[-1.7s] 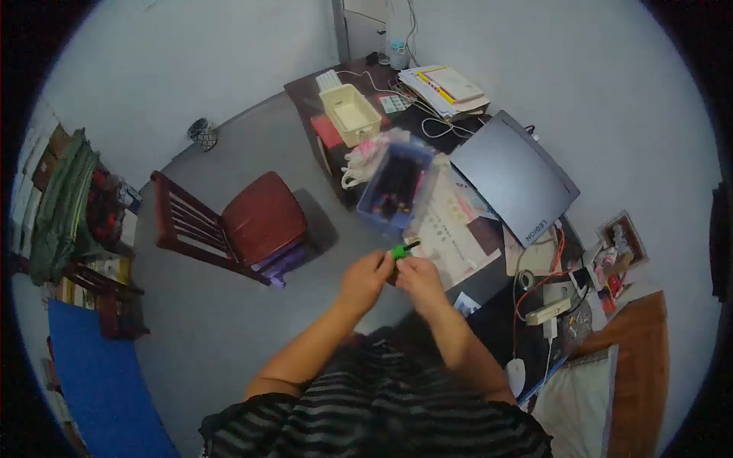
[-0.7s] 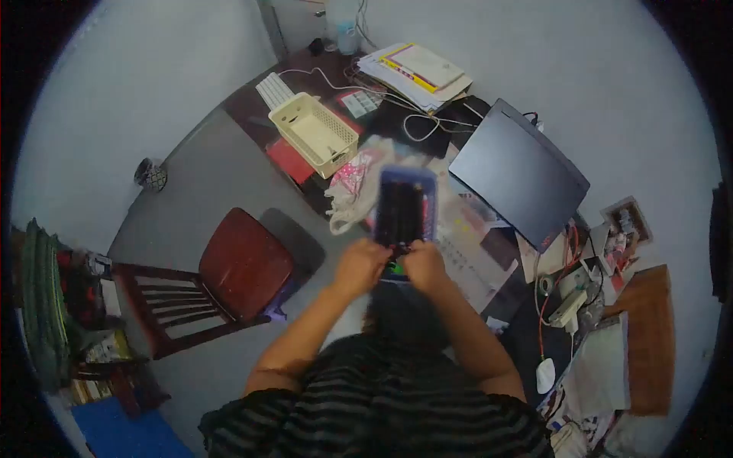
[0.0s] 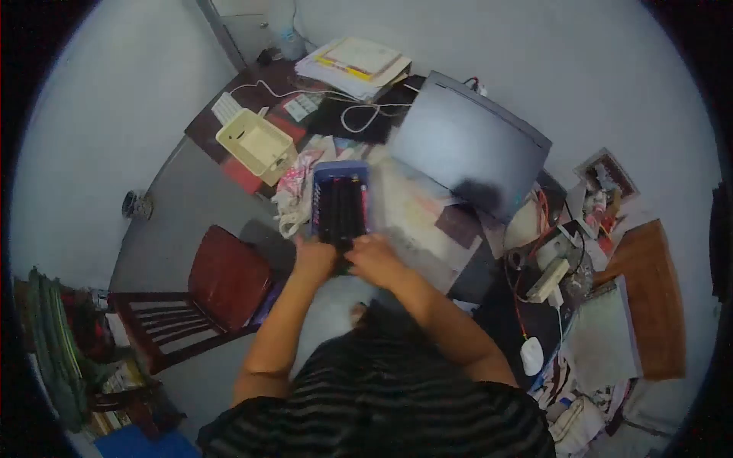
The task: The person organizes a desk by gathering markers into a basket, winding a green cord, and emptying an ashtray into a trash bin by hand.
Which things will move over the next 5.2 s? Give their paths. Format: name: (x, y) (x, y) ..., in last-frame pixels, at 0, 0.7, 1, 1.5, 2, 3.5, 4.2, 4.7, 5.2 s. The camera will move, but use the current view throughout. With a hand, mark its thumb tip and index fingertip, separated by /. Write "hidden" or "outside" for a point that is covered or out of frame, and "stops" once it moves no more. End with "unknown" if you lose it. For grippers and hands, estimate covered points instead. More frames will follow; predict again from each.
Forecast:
green tape roll: (515, 259) (517, 257) (516, 257) (505, 251) (408, 256) hidden hidden hidden hidden
left hand: (332, 262)/(332, 254) (482, 291)/(499, 276) (489, 281)/(491, 263) (493, 264)/(487, 250) (405, 267)/(398, 250) (443, 273)/(455, 262) (490, 310)/(517, 291) (459, 298)/(468, 281) (422, 295)/(430, 280)
right hand: (355, 270)/(355, 261) (511, 272)/(518, 264) (514, 271)/(519, 264) (502, 274)/(506, 263) (424, 282)/(425, 270) (451, 273)/(456, 258) (512, 294)/(518, 283) (481, 293)/(482, 281) (458, 272)/(459, 267)

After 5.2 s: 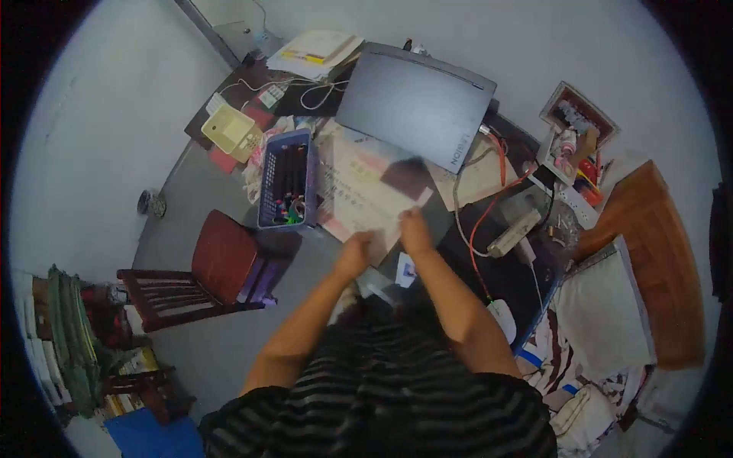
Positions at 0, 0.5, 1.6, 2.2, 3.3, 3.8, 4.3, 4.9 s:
round glass ashtray: (559, 232) (559, 232) (558, 231) (564, 244) (413, 260) (259, 280) (218, 249) (192, 213)
left hand: (364, 247)/(371, 231) (394, 233)/(399, 228) (526, 273)/(529, 266) (530, 276)/(532, 270) (395, 299)/(388, 273) (234, 305)/(234, 280) (200, 272)/(198, 258) (179, 233)/(177, 221)
right hand: (402, 223)/(404, 219) (401, 234)/(401, 232) (571, 253)/(575, 257) (573, 266)/(573, 263) (426, 282)/(430, 249) (241, 282)/(228, 271) (207, 268)/(197, 264) (184, 211)/(176, 207)

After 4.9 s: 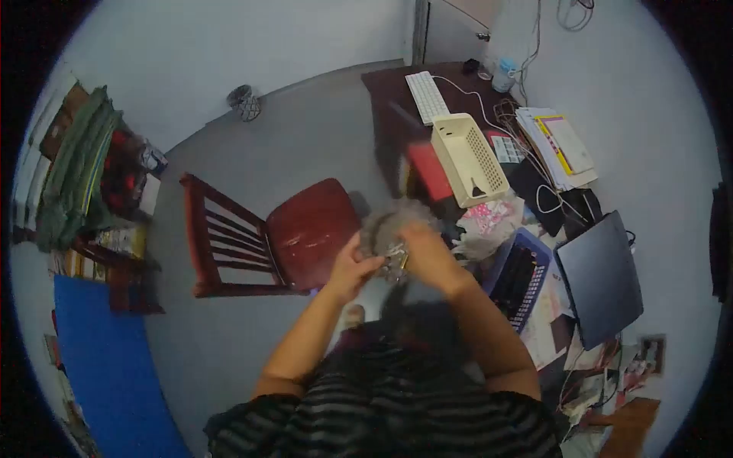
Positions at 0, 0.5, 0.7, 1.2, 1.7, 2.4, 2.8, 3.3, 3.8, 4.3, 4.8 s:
round glass ashtray: (400, 237) (367, 181) (380, 169) (416, 141) (424, 90) (385, 49) (333, 34) (279, 34) (253, 47) (240, 62) (252, 87)
left hand: (380, 260)/(373, 232) (348, 201)/(344, 174) (361, 188)/(356, 169) (397, 151)/(388, 142) (404, 94)/(403, 89) (372, 49)/(368, 51) (325, 39)/(326, 38) (275, 38)/(274, 39) (251, 49)/(248, 54) (238, 62)/(240, 68) (252, 92)/(256, 100)
right hand: (411, 243)/(403, 229) (379, 194)/(381, 186) (393, 176)/(393, 167) (405, 154)/(399, 139) (409, 99)/(407, 94) (387, 53)/(390, 50) (340, 33)/(342, 31) (280, 34)/(281, 34) (264, 46)/(260, 43) (252, 61)/(248, 60) (258, 84)/(256, 82)

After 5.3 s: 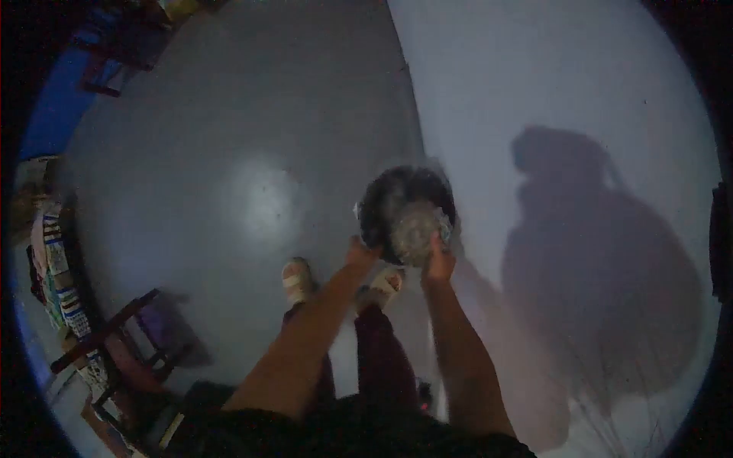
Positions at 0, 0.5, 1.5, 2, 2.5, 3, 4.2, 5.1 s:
round glass ashtray: (420, 232) (407, 259) outside outside outside outside (230, 392) outside
small trash bin with liner: (404, 214) (381, 239) outside outside outside (211, 441) (238, 374) (238, 374)
left hand: (375, 248)/(355, 236) (347, 265)/(343, 264) outside outside outside (253, 455)/(253, 450) (260, 388)/(270, 396) outside
right hand: (438, 233)/(434, 232) (433, 258)/(427, 249) outside outside outside outside (232, 388)/(232, 390) unknown

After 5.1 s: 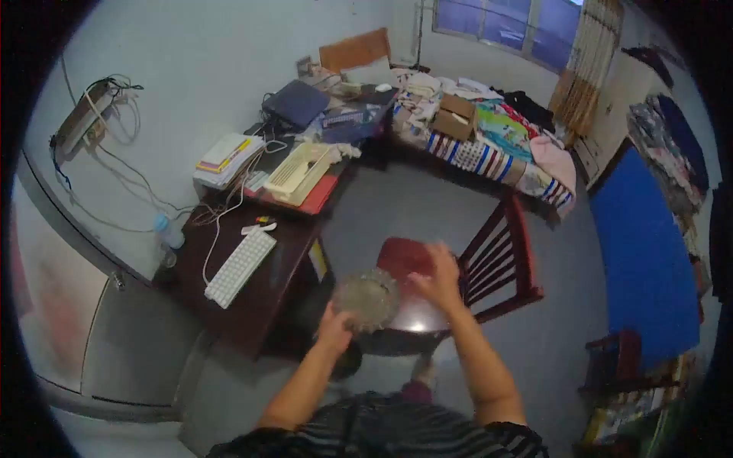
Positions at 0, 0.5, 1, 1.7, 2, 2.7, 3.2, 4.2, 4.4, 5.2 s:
round glass ashtray: (366, 300) (459, 245) (477, 239) (452, 219) (396, 181) (304, 133) (290, 130) (265, 137) (302, 117) (392, 88)
red wooden chair: (441, 286) (451, 280) (466, 281) (478, 290) stops
left hand: (353, 315)/(344, 296) (453, 256)/(439, 241) (470, 249)/(456, 236) (442, 226)/(431, 218) (388, 184)/(376, 179) (299, 135)/(283, 135) (290, 131)/(274, 138) (261, 139)/(248, 141) (296, 117)/(283, 117) (386, 91)/(379, 91)
right hand: (414, 280)/(429, 246) (517, 247)/(520, 237) (533, 252)/(531, 245) (516, 209)/(524, 199) (414, 174)/(417, 168) (320, 130)/(320, 125) (302, 123)/(299, 122) (279, 137)/(280, 128) (316, 119)/(315, 114) (400, 86)/(401, 87)

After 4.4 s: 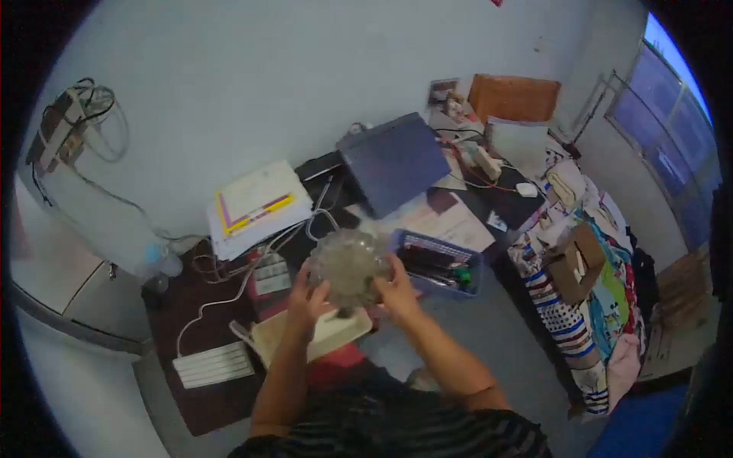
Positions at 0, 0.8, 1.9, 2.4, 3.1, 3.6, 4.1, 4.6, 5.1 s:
round glass ashtray: (349, 268) (539, 234) (504, 211) (511, 206) stops
blue plastic basket of markers: (435, 264) (435, 264) (435, 264) (435, 264) (429, 259) (452, 217) stops
white and pink cloth: (385, 294) (385, 294) (385, 294) (385, 294) (385, 294) (385, 294) (381, 295) (404, 291) (349, 301)
cream plastic basket: (315, 332) (315, 332) (315, 332) (315, 332) (315, 332) (315, 332) (315, 332) (315, 332) (290, 355)
left hand: (326, 288)/(312, 260) (527, 236)/(517, 224) (500, 227)/(486, 221) (502, 210)/(489, 197) (442, 279)/(430, 277) (453, 236)/(444, 231) (406, 295)/(394, 284) (352, 339)/(331, 344) (303, 382)/(277, 388)
right hand: (374, 281)/(385, 255) (549, 242)/(549, 237) (521, 209)/(515, 199) (517, 195)/(509, 183) (452, 251)/(440, 236) (468, 213)/(462, 201) (439, 232)/(428, 209) (393, 297)/(390, 262) (354, 329)/(338, 309)

